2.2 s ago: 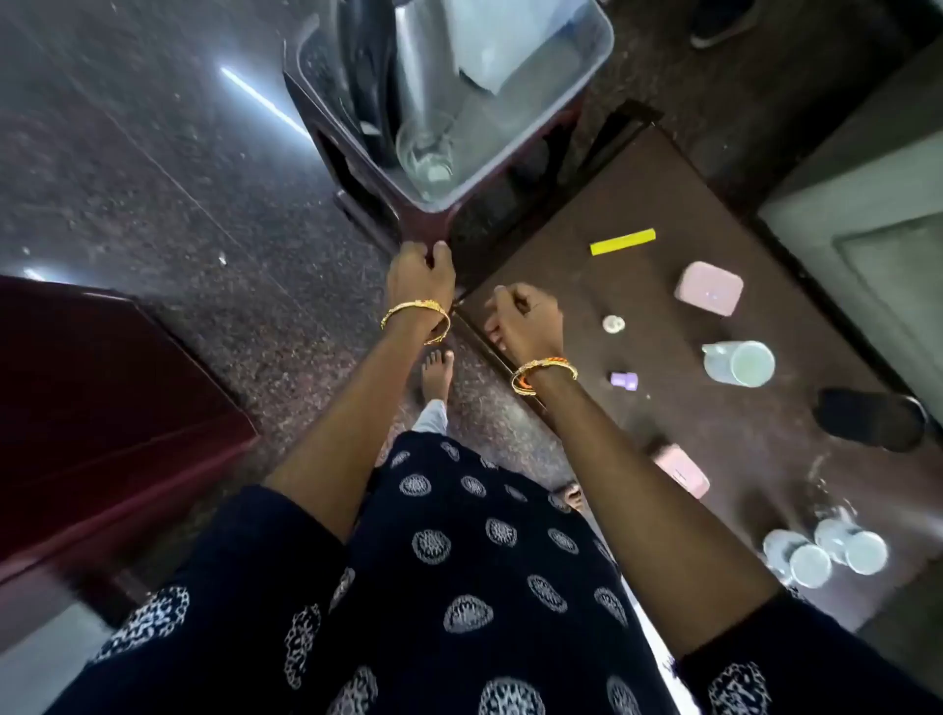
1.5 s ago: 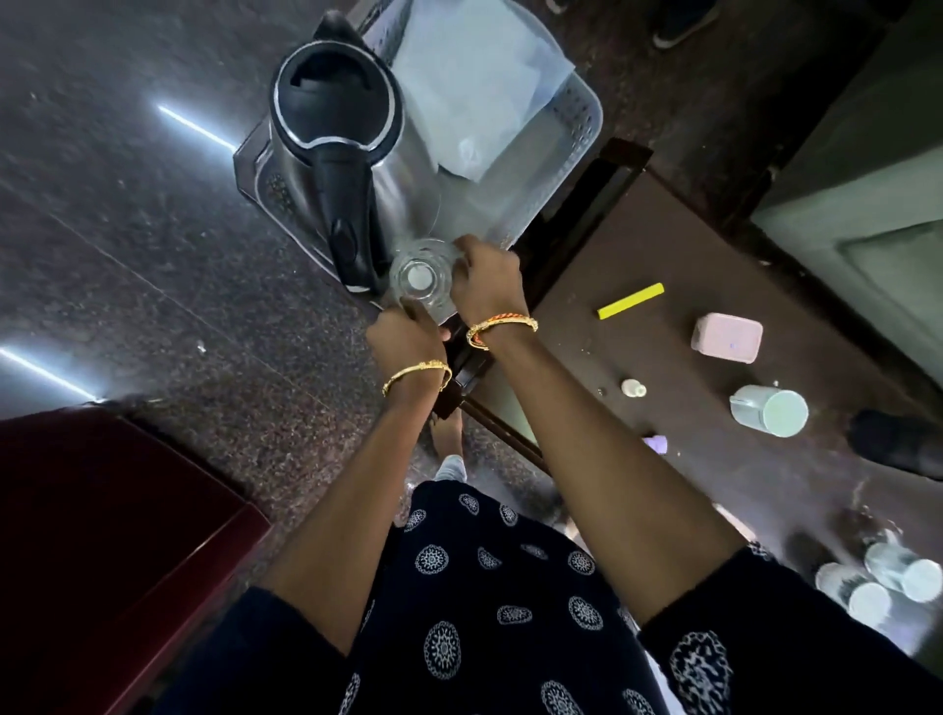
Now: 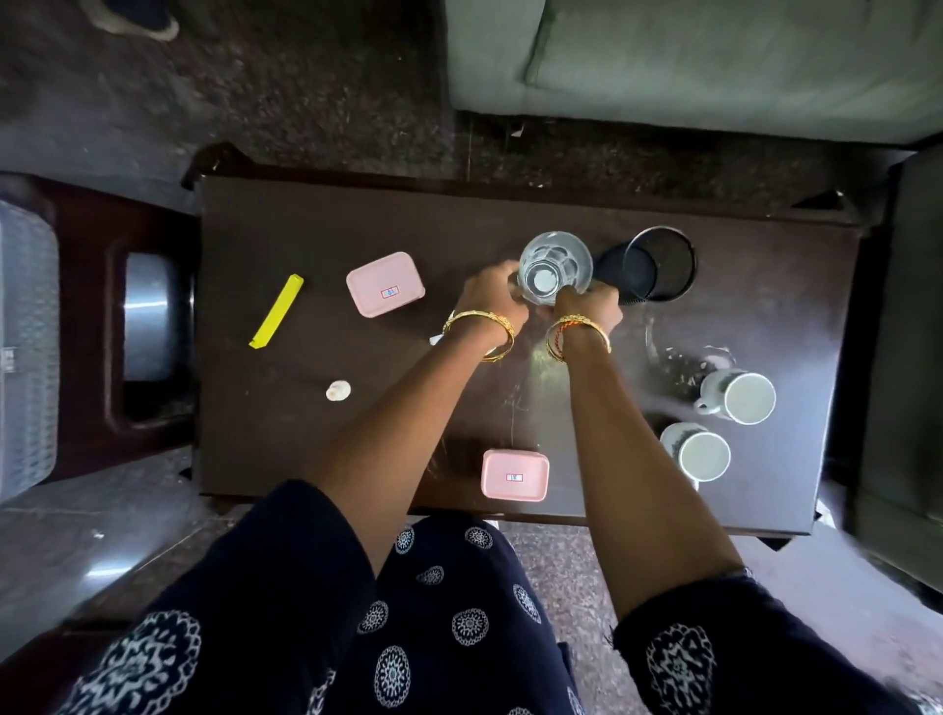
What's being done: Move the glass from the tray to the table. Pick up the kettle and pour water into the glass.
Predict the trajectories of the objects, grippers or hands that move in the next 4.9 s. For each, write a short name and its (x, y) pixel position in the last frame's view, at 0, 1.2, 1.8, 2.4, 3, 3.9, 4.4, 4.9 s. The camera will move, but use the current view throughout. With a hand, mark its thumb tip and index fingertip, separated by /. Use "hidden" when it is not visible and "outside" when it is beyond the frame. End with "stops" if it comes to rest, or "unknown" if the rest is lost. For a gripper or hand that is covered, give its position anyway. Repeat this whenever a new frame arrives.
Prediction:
steel kettle with black handle: outside outside outside (21, 386) (564, 459) (638, 339) (641, 343) (661, 366)
left hand: (513, 305)/(522, 268) outside outside outside (468, 451)/(480, 458) (594, 413)/(567, 362) (594, 413)/(585, 401) (613, 453)/(611, 442)
right hand: (570, 294)/(569, 288) outside outside outside (563, 507)/(558, 591) (622, 269)/(639, 349) (621, 252)/(634, 325) (644, 283)/(656, 349)

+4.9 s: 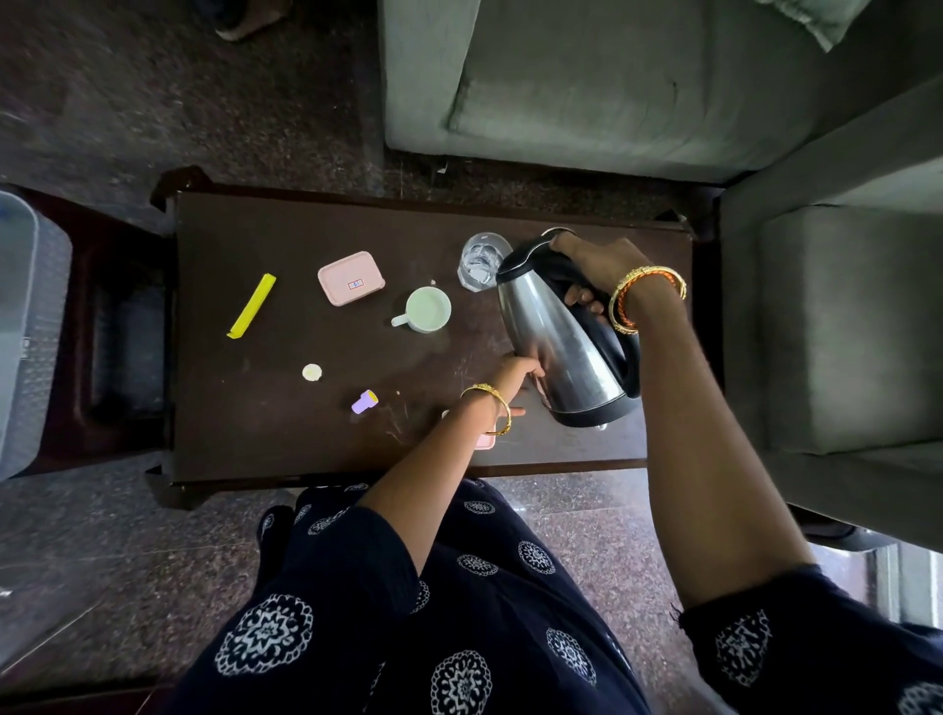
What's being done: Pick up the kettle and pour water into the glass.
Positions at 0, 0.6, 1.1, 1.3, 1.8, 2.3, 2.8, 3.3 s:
steel kettle with black handle: (570, 327) (589, 337) (596, 340) (593, 338) (586, 334) (547, 347) (502, 360) (309, 394)
left hand: (542, 375)/(540, 371) (546, 373)/(554, 382) (540, 357)/(560, 378) (545, 356)/(563, 374) (529, 351)/(544, 372) (494, 352)/(502, 361) (432, 355)/(440, 360) (227, 403)/(232, 399)
right hand: (548, 239)/(560, 286) (575, 239)/(597, 274) (586, 235)/(602, 277) unknown

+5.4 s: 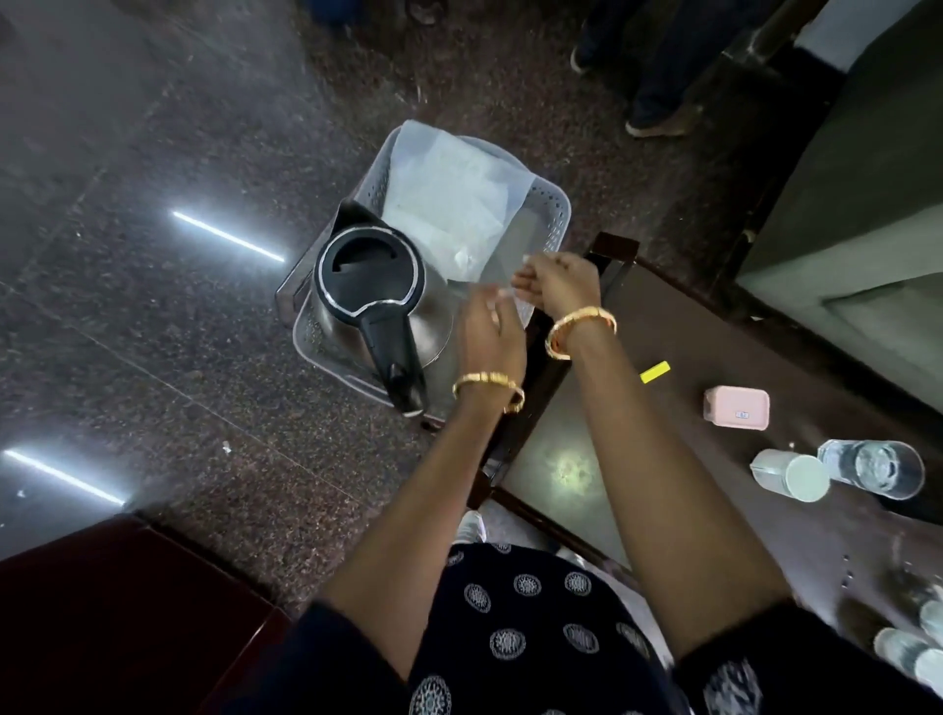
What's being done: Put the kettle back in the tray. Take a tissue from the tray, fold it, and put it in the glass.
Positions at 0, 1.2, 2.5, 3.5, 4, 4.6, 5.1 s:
clear zip bag of tissues: (454, 199) (662, 449) (914, 618) (879, 575) (866, 570) (873, 603) (830, 583)
left hand: (503, 290)/(515, 298) (691, 494)/(692, 481) outside (875, 554)/(902, 543) (879, 595)/(920, 568) (906, 638)/(910, 604) (786, 615)/(828, 569)
right hand: (525, 264)/(525, 270) (769, 528)/(769, 496) outside (916, 638)/outside (887, 591)/(876, 589) outside outside

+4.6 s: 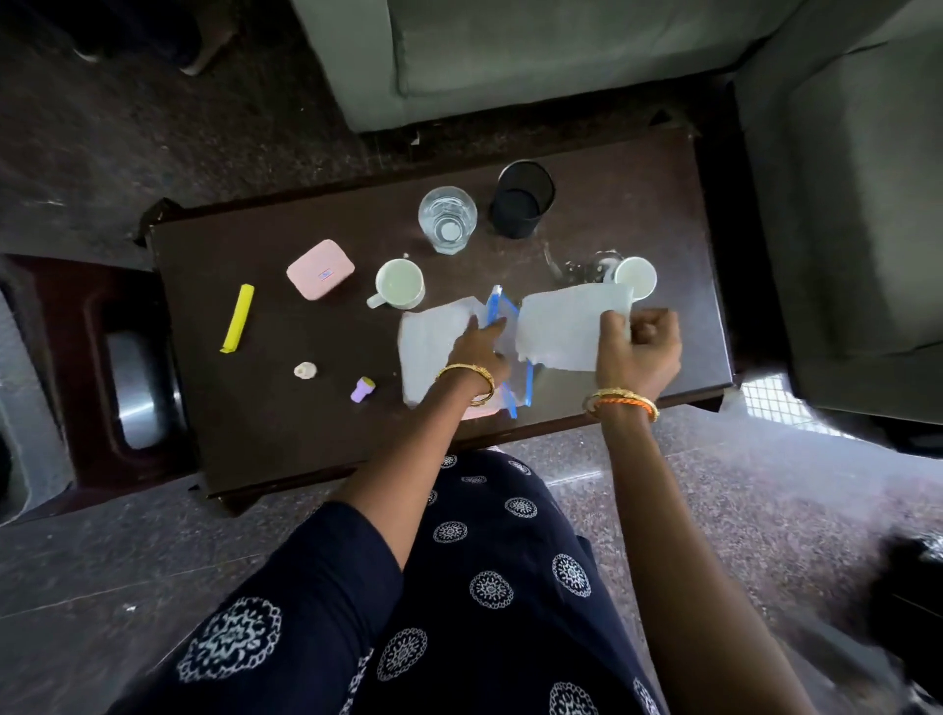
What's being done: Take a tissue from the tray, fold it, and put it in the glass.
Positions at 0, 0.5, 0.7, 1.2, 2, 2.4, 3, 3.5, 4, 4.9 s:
clear zip bag of tissues: (457, 351) (468, 349) (466, 337) (465, 330) stops
white paper tissue: (569, 326) (585, 314) (577, 319) (587, 329) (558, 311) (555, 297) (550, 322) (545, 280) (504, 270) (547, 269)
white paper tissue: hidden hidden hidden hidden hidden hidden (604, 251) (563, 92) stops
left hand: (498, 355)/(505, 320) (464, 400)/(471, 337) (462, 361)/(461, 309) (589, 330)/(586, 270) (547, 292)/(556, 297) (524, 270)/(536, 275) (533, 285)/(531, 274) (515, 276)/(517, 283) (473, 267)/(484, 270) (556, 267)/(543, 267)
right hand: (615, 313)/(623, 322) (628, 305)/(638, 308) (610, 310)/(618, 311) (586, 272)/(573, 288) (562, 297)/(556, 290) (586, 290)/(582, 292) (573, 295)/(559, 292) (566, 268)/(559, 271) (583, 162)/(582, 152) (550, 282)/(549, 278)

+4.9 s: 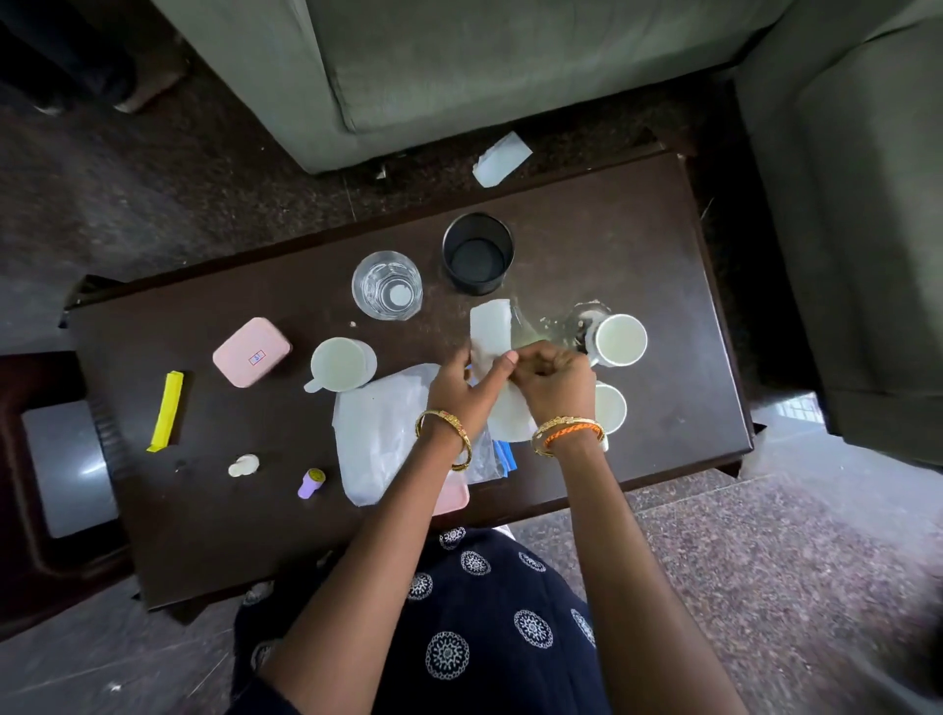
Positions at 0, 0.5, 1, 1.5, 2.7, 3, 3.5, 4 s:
clear zip bag of tissues: (401, 431) (401, 431) (401, 431) (401, 431) (401, 431) (401, 431) (412, 426) (468, 372)
white paper tissue: (497, 361) (500, 378) (503, 394) (510, 356) (487, 239) (476, 238) stops
left hand: (512, 351)/(500, 345) (494, 367)/(500, 375) (500, 384)/(503, 384) (457, 328)/(461, 333) (452, 242)/(443, 253) (462, 277)/(436, 242) (385, 464)/(346, 455) (443, 429)/(425, 407)
right hand: (509, 365)/(507, 361) (496, 393)/(510, 358) (507, 406)/(499, 393) (543, 351)/(548, 360) (490, 245)/(500, 245) (493, 264)/(511, 248) (474, 433)/(485, 419) (514, 394)/(532, 358)

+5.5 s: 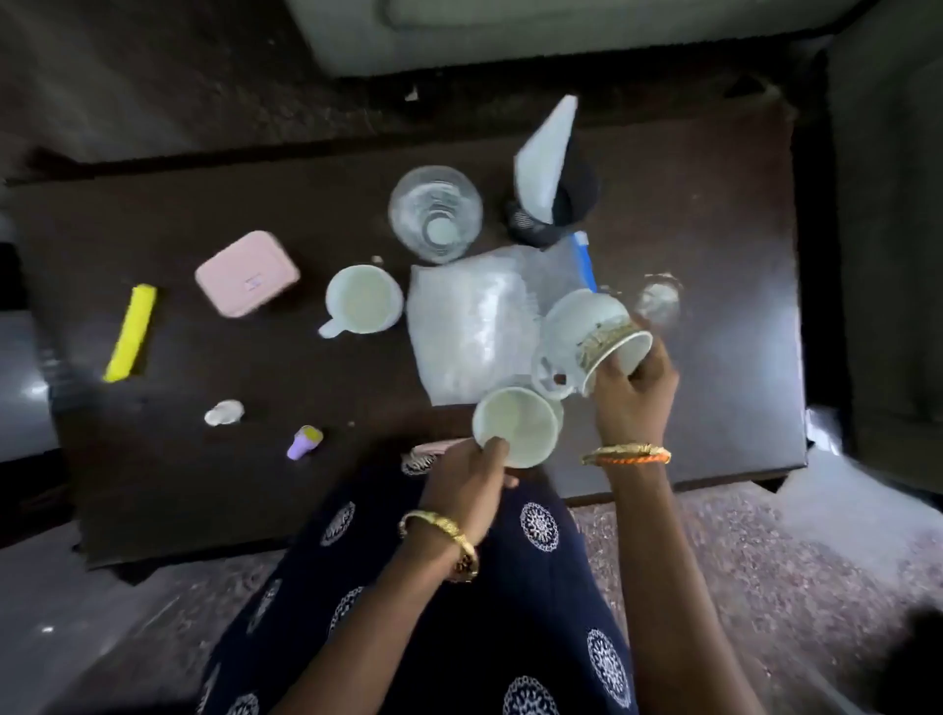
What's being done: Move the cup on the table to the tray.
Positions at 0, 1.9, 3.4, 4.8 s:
clear zip bag of tissues: (489, 321) hidden (489, 332) (388, 362)
white mug: (592, 342) outside hidden outside
white mug: (516, 426) outside hidden outside
white mug: (362, 299) (362, 299) (362, 299) (208, 349)
left hand: (503, 439)/(517, 475) outside (426, 369)/(409, 359) (159, 379)/(180, 398)
right hand: (600, 347)/(600, 318) outside (521, 369)/(524, 367) (217, 355)/(213, 340)

